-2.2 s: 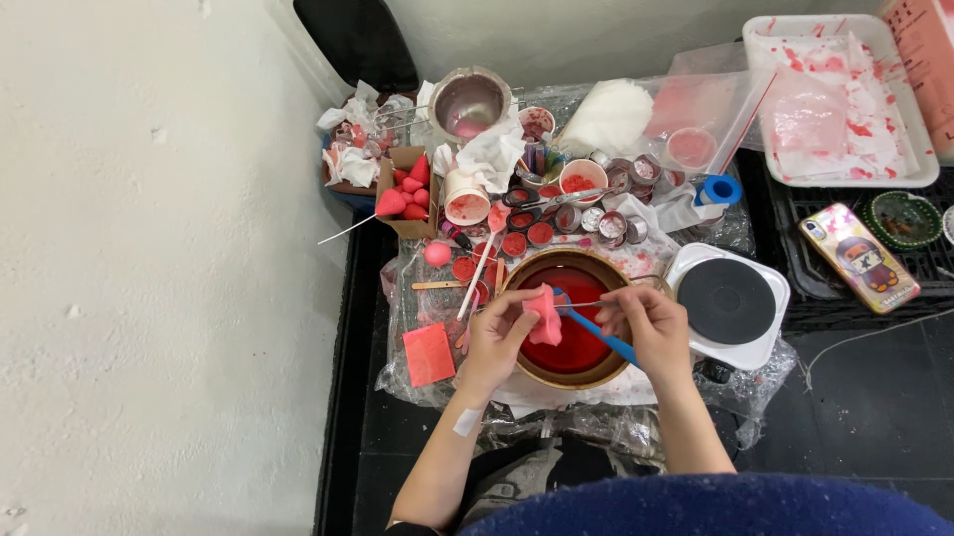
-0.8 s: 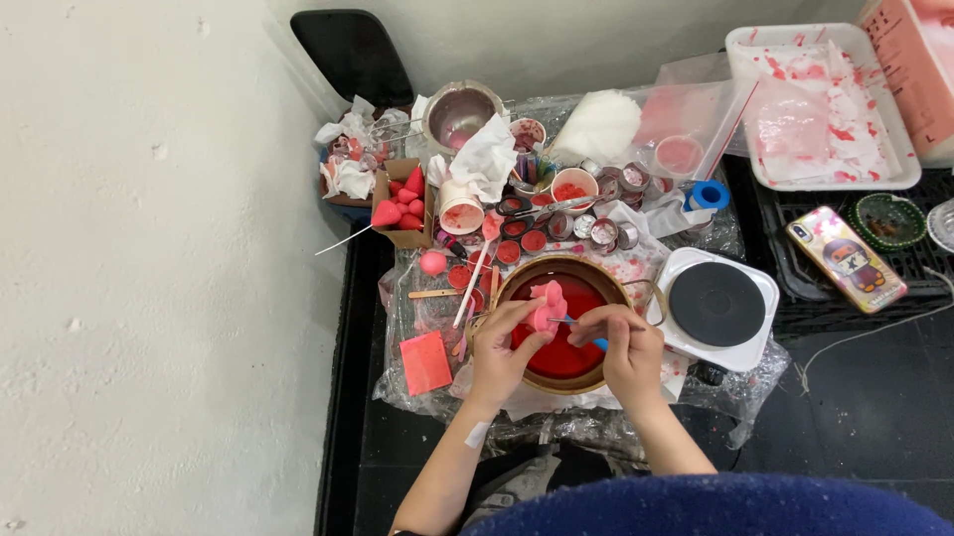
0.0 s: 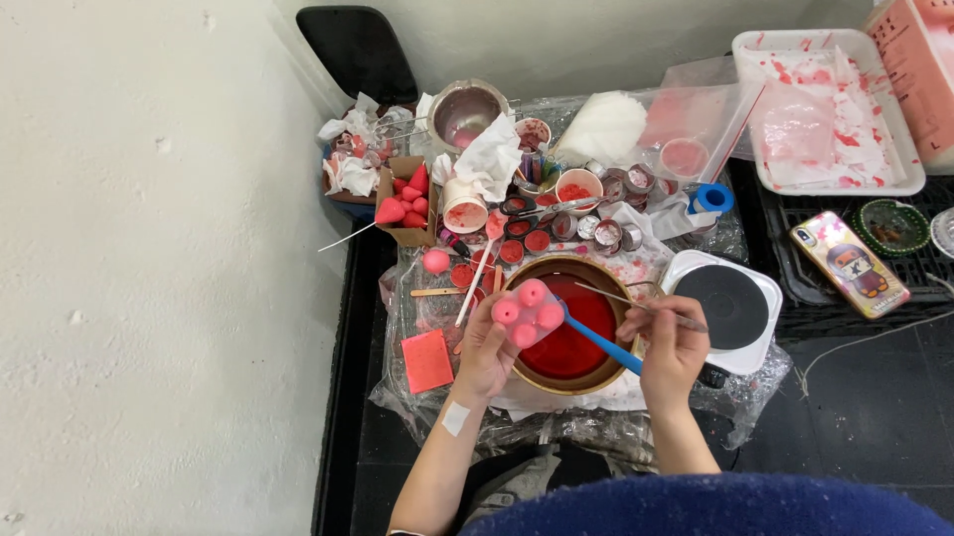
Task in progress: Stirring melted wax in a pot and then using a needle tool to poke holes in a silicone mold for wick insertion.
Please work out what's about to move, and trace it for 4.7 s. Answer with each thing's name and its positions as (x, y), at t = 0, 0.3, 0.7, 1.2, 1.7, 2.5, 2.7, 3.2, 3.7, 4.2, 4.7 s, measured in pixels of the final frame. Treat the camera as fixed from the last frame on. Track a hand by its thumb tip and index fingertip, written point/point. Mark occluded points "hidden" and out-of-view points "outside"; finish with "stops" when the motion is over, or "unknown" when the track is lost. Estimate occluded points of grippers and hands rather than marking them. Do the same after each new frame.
pink silicone mold: (528, 314) (538, 322) (538, 325) (537, 307) (534, 312) (538, 323) (540, 323) (538, 317) (547, 324) (555, 329) (559, 335)
metal needle tool: (641, 305) (598, 299) (590, 314) (592, 325) (609, 331) (607, 345) (609, 344) (616, 340) (620, 329) stops
left hand: (498, 324)/(503, 296) (507, 333)/(517, 303) (507, 335)/(521, 304) (520, 329)/(512, 289) (506, 316)/(513, 299) (512, 322)/(524, 305) (515, 323)/(524, 305) (527, 327)/(528, 305) (552, 341)/(546, 313) (557, 348)/(555, 316) (562, 354)/(561, 320)
right hand: (678, 312)/(655, 308) (610, 321)/(599, 308) (583, 329)/(594, 323) (572, 335)/(582, 326) (605, 325)/(590, 323) (618, 344)/(605, 339) (619, 344)/(607, 337) (618, 334)/(603, 333) (637, 327)/(618, 328) stops

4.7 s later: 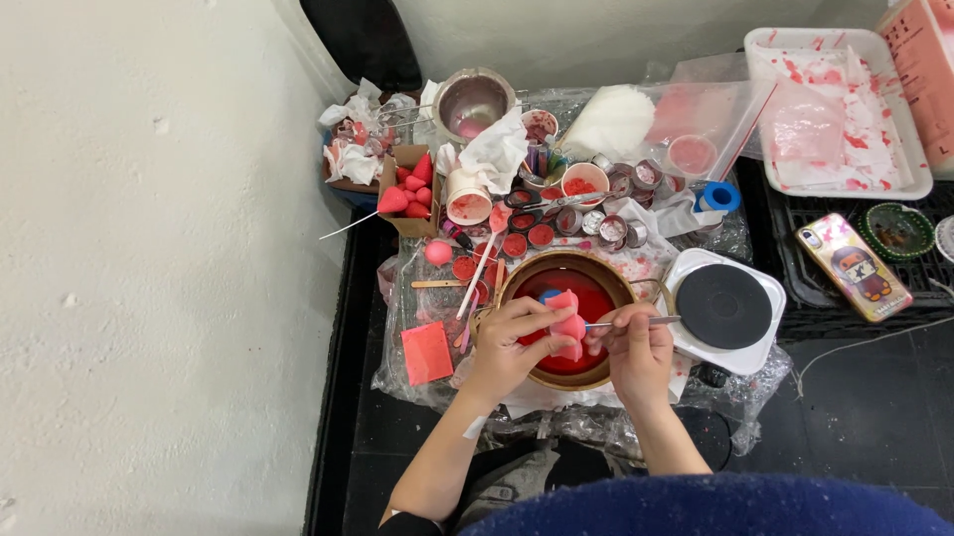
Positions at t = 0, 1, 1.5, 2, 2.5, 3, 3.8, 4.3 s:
pink silicone mold: (565, 325) (578, 319) (589, 322) (590, 330) (588, 329) (586, 330) (583, 332) (578, 315)
metal needle tool: (629, 322) (648, 322) (662, 324) (667, 325) (665, 328) (659, 333) (633, 318) (629, 314)
left hand: (567, 343)/(568, 310) (579, 344)/(578, 316) (586, 345)/(587, 321) (583, 343)/(585, 321) (586, 343)/(585, 318) (585, 345)/(583, 318) (596, 346)/(585, 317) (586, 343)/(582, 316)
right hand: (643, 317)/(620, 323) (669, 315)/(645, 321) (688, 319)/(661, 325) (702, 319)/(671, 325) (690, 327)/(661, 330) (674, 333)/(648, 333) (653, 309)/(631, 320) (647, 301)/(628, 316)

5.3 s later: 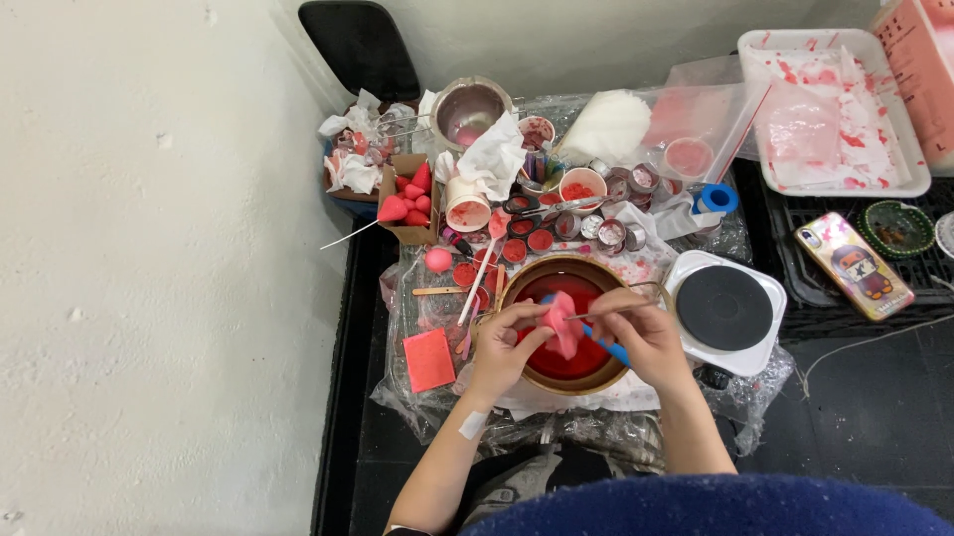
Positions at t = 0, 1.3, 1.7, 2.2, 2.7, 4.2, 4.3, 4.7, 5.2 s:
pink silicone mold: (562, 325) (541, 303) (544, 310) (538, 326) (553, 313) (527, 304) (528, 305) (537, 306) (539, 305)
metal needle tool: (611, 310) (600, 301) (681, 288) (616, 325) (614, 310) (616, 339) (608, 342) (601, 355) (600, 350)
left hand: (548, 332)/(543, 310) (548, 332)/(551, 324) (528, 328)/(522, 309) (512, 310)/(525, 295) (523, 312)/(536, 297) (495, 304)/(518, 288) (495, 302)/(522, 285) (504, 302)/(530, 286) (506, 307)/(527, 293)
right hand: (608, 315)/(600, 304) (591, 295)/(588, 316) (674, 275)/(654, 282) (567, 336)/(583, 330) (583, 321)/(599, 323) (625, 331)/(603, 332) (615, 335)/(597, 337) (586, 345)/(580, 342) (586, 341)/(578, 339)

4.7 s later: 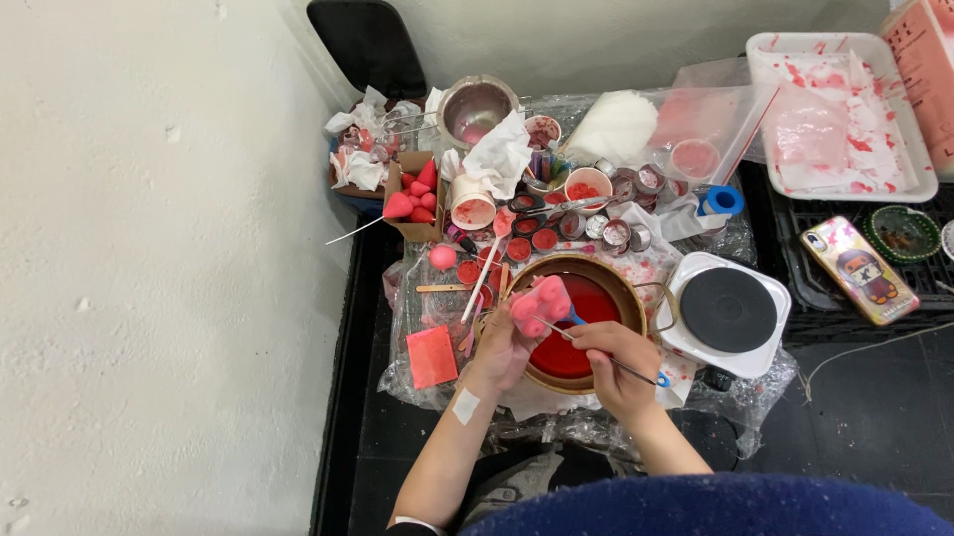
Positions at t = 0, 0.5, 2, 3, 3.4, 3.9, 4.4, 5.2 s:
pink silicone mold: (540, 305) (541, 304) (543, 300) (567, 313) (565, 319) (568, 317) (576, 315) (579, 313)
metal needle tool: (602, 354) (601, 350) (603, 290) hidden hidden hidden hidden hidden
left hand: (507, 301)/(533, 285) (509, 306)/(530, 293) (556, 335)/(543, 304) (585, 350)/(578, 323) (579, 357)/(572, 335) (579, 355)/(571, 335) (589, 353)/(580, 330) (591, 352)/(585, 328)
right hand: (588, 344)/(582, 341) (588, 340)/(580, 339) (577, 324)/(592, 301) (586, 333)/(582, 326) (582, 331)/(575, 328) (586, 336)/(577, 331) (592, 336)/(585, 332) (593, 335)/(587, 330)

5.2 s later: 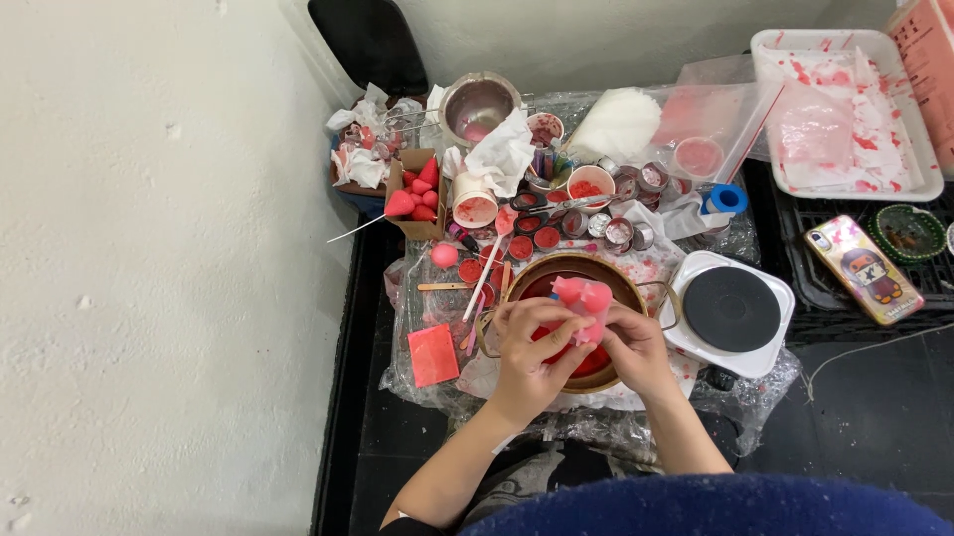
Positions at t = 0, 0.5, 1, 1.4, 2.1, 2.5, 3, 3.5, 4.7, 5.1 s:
left hand: (593, 346)/(587, 322) (591, 345)/(585, 323) (582, 353)/(576, 328) (578, 353)/(573, 330) (568, 340)/(568, 314) (527, 300)/(550, 287) (548, 312)/(563, 297) (576, 336)/(577, 313) (596, 357)/(588, 327) (585, 356)/(584, 330)
right hand: (595, 331)/(589, 325) (593, 334)/(589, 329) (596, 342)/(584, 333) (595, 345)/(587, 343) (609, 331)/(600, 325) (598, 334)/(586, 312) (604, 334)/(590, 316) (604, 340)/(595, 331) (602, 347)/(596, 341) (598, 352)/(588, 350)

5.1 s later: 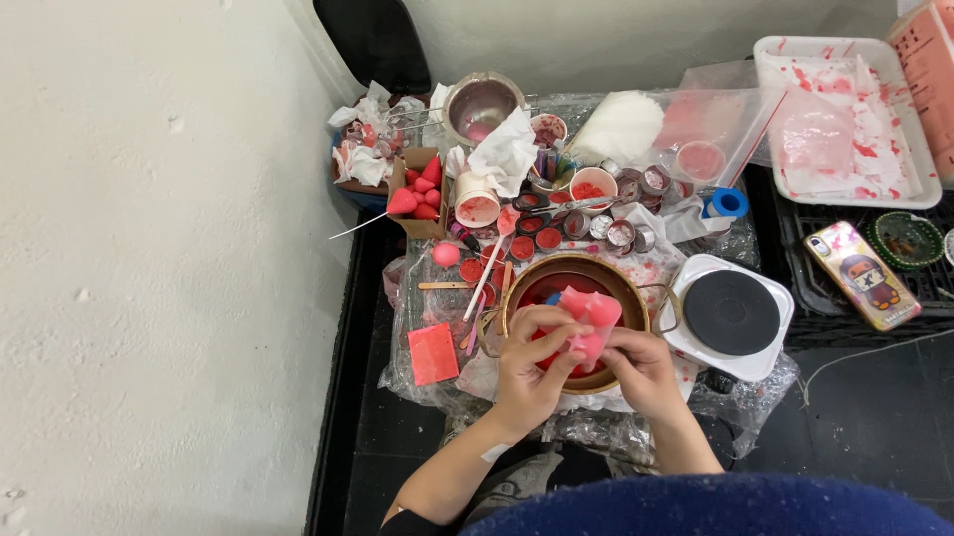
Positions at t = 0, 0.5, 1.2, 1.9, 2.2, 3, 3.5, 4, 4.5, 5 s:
pink silicone mold: (589, 325) (593, 322) (600, 318) (601, 318) (550, 297) (569, 316) (563, 301) (567, 361) (557, 309) (536, 312)
metal needle tool: hidden hidden hidden hidden (575, 330) (598, 322) (593, 302) (613, 314) (606, 291) (656, 283)
left hand: (588, 356)/(587, 330) (595, 362)/(591, 335) (604, 365)/(599, 333) (603, 363)/(600, 333) (547, 315)/(551, 304) (537, 302)/(559, 300) (561, 326)/(540, 294) (556, 352)/(565, 330) (560, 338)/(556, 301) (521, 323)/(519, 295)
right hand: (600, 352)/(589, 350) (605, 353)/(600, 351) (607, 348)/(604, 343) (605, 348)/(605, 341) (577, 346)/(581, 321) (598, 322)/(603, 312) (598, 302)/(593, 293) (602, 320)/(593, 329) (592, 292)/(582, 298) (658, 278)/(638, 275)

